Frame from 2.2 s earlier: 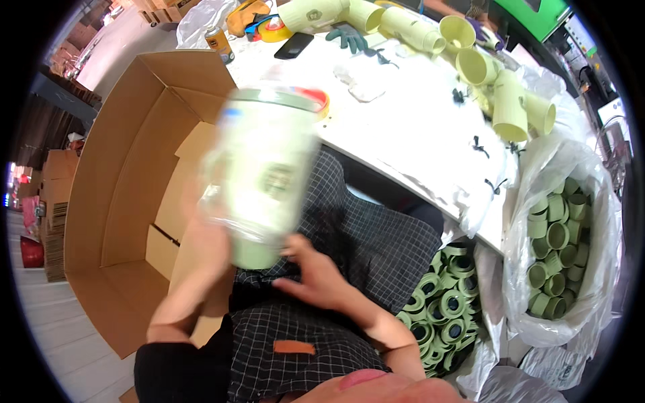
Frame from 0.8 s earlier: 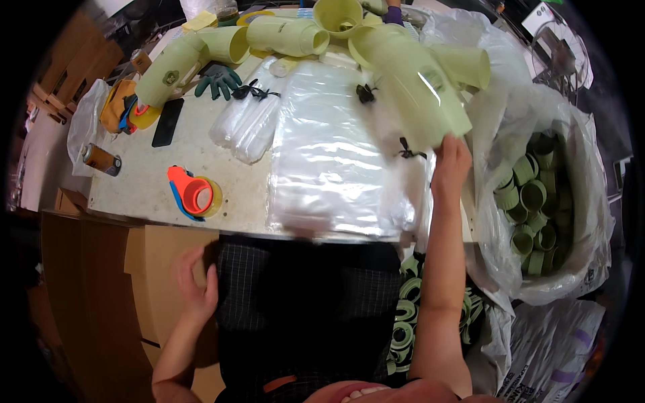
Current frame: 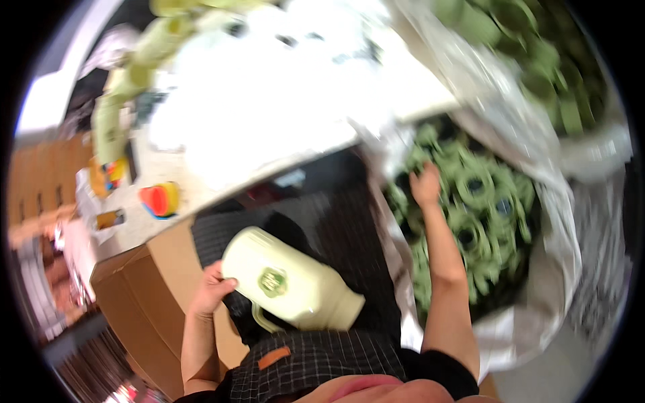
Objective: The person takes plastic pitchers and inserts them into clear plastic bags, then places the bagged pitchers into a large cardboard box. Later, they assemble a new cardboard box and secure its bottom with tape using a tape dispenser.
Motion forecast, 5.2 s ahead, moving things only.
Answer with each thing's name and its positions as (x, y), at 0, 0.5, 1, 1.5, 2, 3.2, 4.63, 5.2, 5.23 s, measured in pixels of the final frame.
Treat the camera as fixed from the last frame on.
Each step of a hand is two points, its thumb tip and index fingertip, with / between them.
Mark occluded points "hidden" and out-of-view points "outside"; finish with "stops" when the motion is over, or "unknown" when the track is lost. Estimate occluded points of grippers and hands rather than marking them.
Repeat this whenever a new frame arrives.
pale green plastic pitcher: (290, 282) (287, 272) (268, 242) (205, 295) (216, 277) (282, 289) (254, 310) (277, 286) (277, 286)
green ribbed cup lid: hidden hidden (386, 219) (341, 229) (338, 247) hidden hidden (257, 304) (257, 304)
green ring-shaped pitcher base: hidden hidden hidden hidden hidden (425, 217) (281, 288) (325, 251) (328, 253)
left hand: (236, 281)/(240, 268) (238, 276)/(244, 269) (222, 247)/(234, 236) (190, 281)/(191, 272) (194, 306)/(184, 297) (248, 270)/(257, 254) (253, 315)/(237, 274) (260, 116)/(258, 115) (262, 112)/(262, 112)
right hand: (412, 173)/(425, 163) (412, 164)/(432, 158) (374, 245)/(400, 214) (352, 232)/(343, 190) (337, 254)/(327, 229) (432, 212)/(436, 189) (287, 325)/(282, 273) (298, 248)/(298, 206) (300, 248)/(299, 208)

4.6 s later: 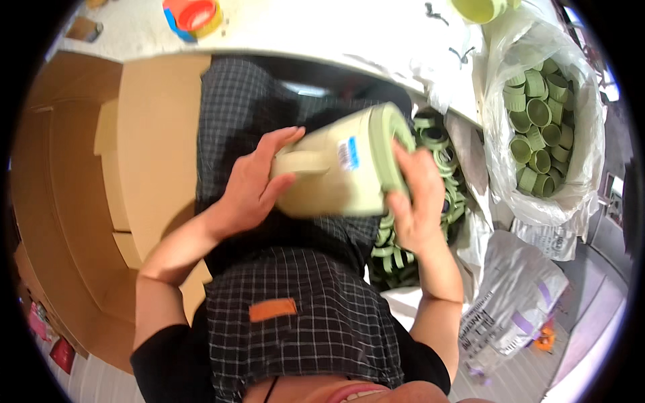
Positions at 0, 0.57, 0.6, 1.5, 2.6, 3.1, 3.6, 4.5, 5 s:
pale green plastic pitcher: (331, 169) (332, 162) (329, 163) (327, 164) (322, 160) (312, 144) (130, 126) (127, 256) hidden
green ribbed cup lid: hidden (266, 179) (266, 180) (265, 180) (263, 192) (220, 203) (176, 216) hidden hidden
green ring-shaped pitcher base: (392, 153) (391, 149) (390, 152) (380, 156) (364, 138) (350, 123) (105, 40) hidden hidden
clear plastic bag: hidden hidden hidden (344, 29) (369, 88) (345, 89) (123, 113) (127, 256) hidden
left hand: (303, 180)/(297, 127) (373, 25)/(369, 23) (368, 23)/(363, 23) (337, 40)/(330, 15) (339, 82)/(339, 67) (292, 209)/(264, 170) (106, 189)/(85, 172) (126, 167)/(114, 136) unknown
right hand: (385, 191)/(394, 141) (395, 132)/(389, 104) (394, 133)/(389, 106) (379, 97)/(383, 89) (416, 126)/(411, 129) (300, 197)/(303, 168) (207, 239)/(187, 185) (231, 197)/(223, 186) (229, 200)/(214, 199)

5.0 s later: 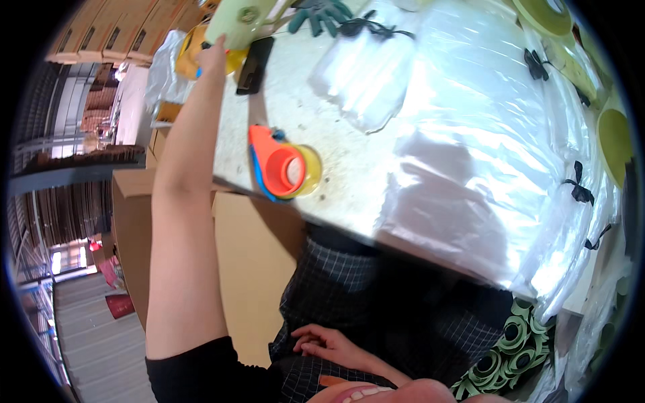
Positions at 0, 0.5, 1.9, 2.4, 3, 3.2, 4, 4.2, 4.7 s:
pale green plastic pitcher: (242, 18) outside (418, 325) outside (435, 371) (423, 364) (406, 357) (414, 376) (411, 357)
green ribbed cup lid: hidden hidden (507, 393) (440, 371) hidden hidden hidden hidden hidden
left hand: (224, 38)/(210, 52) (239, 91)/(229, 65) (341, 273)/(362, 268) (237, 328)/(279, 291) (391, 372)/(405, 326) (362, 396)/(388, 342) (353, 353)/(372, 335) (371, 369)/(390, 355) (371, 356)/(389, 339)
right hand: (303, 344)/(293, 334) (342, 326)/(341, 298) (525, 388)/(528, 351) outside/(447, 372) (503, 339)/(507, 356) (501, 330)/(499, 340) (493, 309)/(502, 318) (489, 299)/(494, 303) (491, 301)/(495, 305)

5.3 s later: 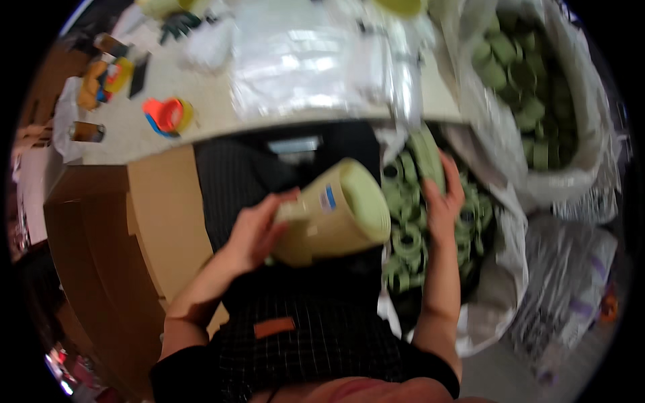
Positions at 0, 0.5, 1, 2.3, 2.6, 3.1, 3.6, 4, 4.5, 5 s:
pale green plastic pitcher: (328, 214) (304, 237) (312, 238) (317, 204) (312, 205) (312, 205) (134, 243) (160, 311) hidden hidden
pale green plastic pitcher: outside outside outside outside outside outside outside outside outside (176, 1)
green ribbed cup lid: hidden hidden hidden (265, 245) (268, 253) (268, 253) (162, 322) (153, 336) hidden hidden
green ring-shaped pitcher base: (427, 161) (349, 221) (350, 225) (362, 170) (354, 166) (354, 166) (93, 215) hidden hidden hidden
clear plastic bag: hidden hidden hidden (314, 64) (353, 115) (351, 153) (124, 223) (162, 302) hidden hidden
left hand: (281, 223)/(295, 197) (275, 230)/(286, 204) (287, 244)/(281, 206) (309, 35)/(320, 50) (337, 95)/(344, 112) (305, 158)/(296, 130) (131, 281)/(111, 269) (163, 309)/(163, 303) (155, 183)/(150, 167) outside/(161, 4)
right hand: (423, 179)/(435, 153) (358, 266)/(360, 218) (357, 255)/(361, 209) (351, 131)/(352, 117) (359, 128)/(364, 124) (395, 193)/(391, 181) (245, 294)/(211, 259) (276, 243)/(270, 221) (249, 108)/(248, 79) outside

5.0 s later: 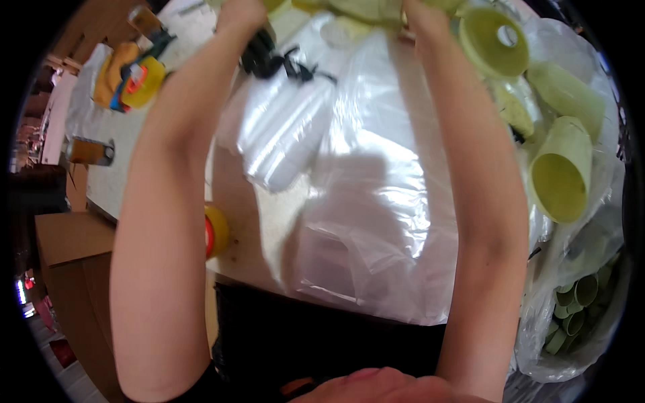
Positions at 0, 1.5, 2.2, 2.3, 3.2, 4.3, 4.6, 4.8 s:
pale green plastic pitcher: (363, 9) (337, 329) outside (328, 391) (355, 380) outside outside outside
pale green plastic pitcher: (252, 4) (203, 85) stops
green ribbed cup lid: hidden (568, 301) (396, 396) (385, 397) hidden hidden hidden hidden
green ring-shaped pitcher base: hidden hidden hidden hidden (410, 343) outside outside outside
left hand: (253, 1)/outside (264, 352)/(281, 328) outside (181, 395)/(233, 368) outside/(315, 375) outside/(334, 393) (310, 400)/(323, 381) outside/(322, 386)
right hand: outside (560, 304)/(581, 297) (419, 402)/(414, 369) (411, 396)/(393, 369) (413, 345)/(415, 348) outside/(408, 397) outside outside

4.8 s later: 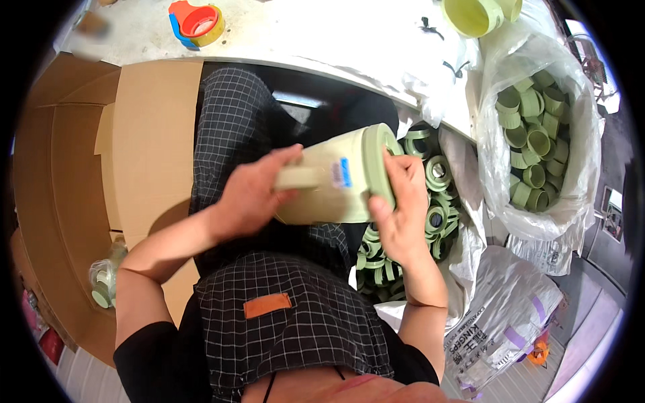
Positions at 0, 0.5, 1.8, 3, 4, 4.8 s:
pale green plastic pitcher: (324, 179) (344, 172) (335, 184) (341, 173) (329, 170) (332, 168)
green ring-shaped pitcher base: (383, 169) (386, 170) (386, 187) (383, 168) (377, 164) (380, 163)
clear plastic bag: hidden hidden hidden outside outside (388, 52)
left hand: (295, 199)/(302, 155) (315, 202)/(321, 151) (402, 88)/(395, 79) (340, 26)/(343, 4) outside (384, 103)/(390, 91)
right hand: (379, 178)/(385, 146) (396, 145)/(374, 119) (382, 151)/(375, 128) (373, 112)/(374, 109) (366, 109)/(363, 107) (391, 104)/(398, 103)

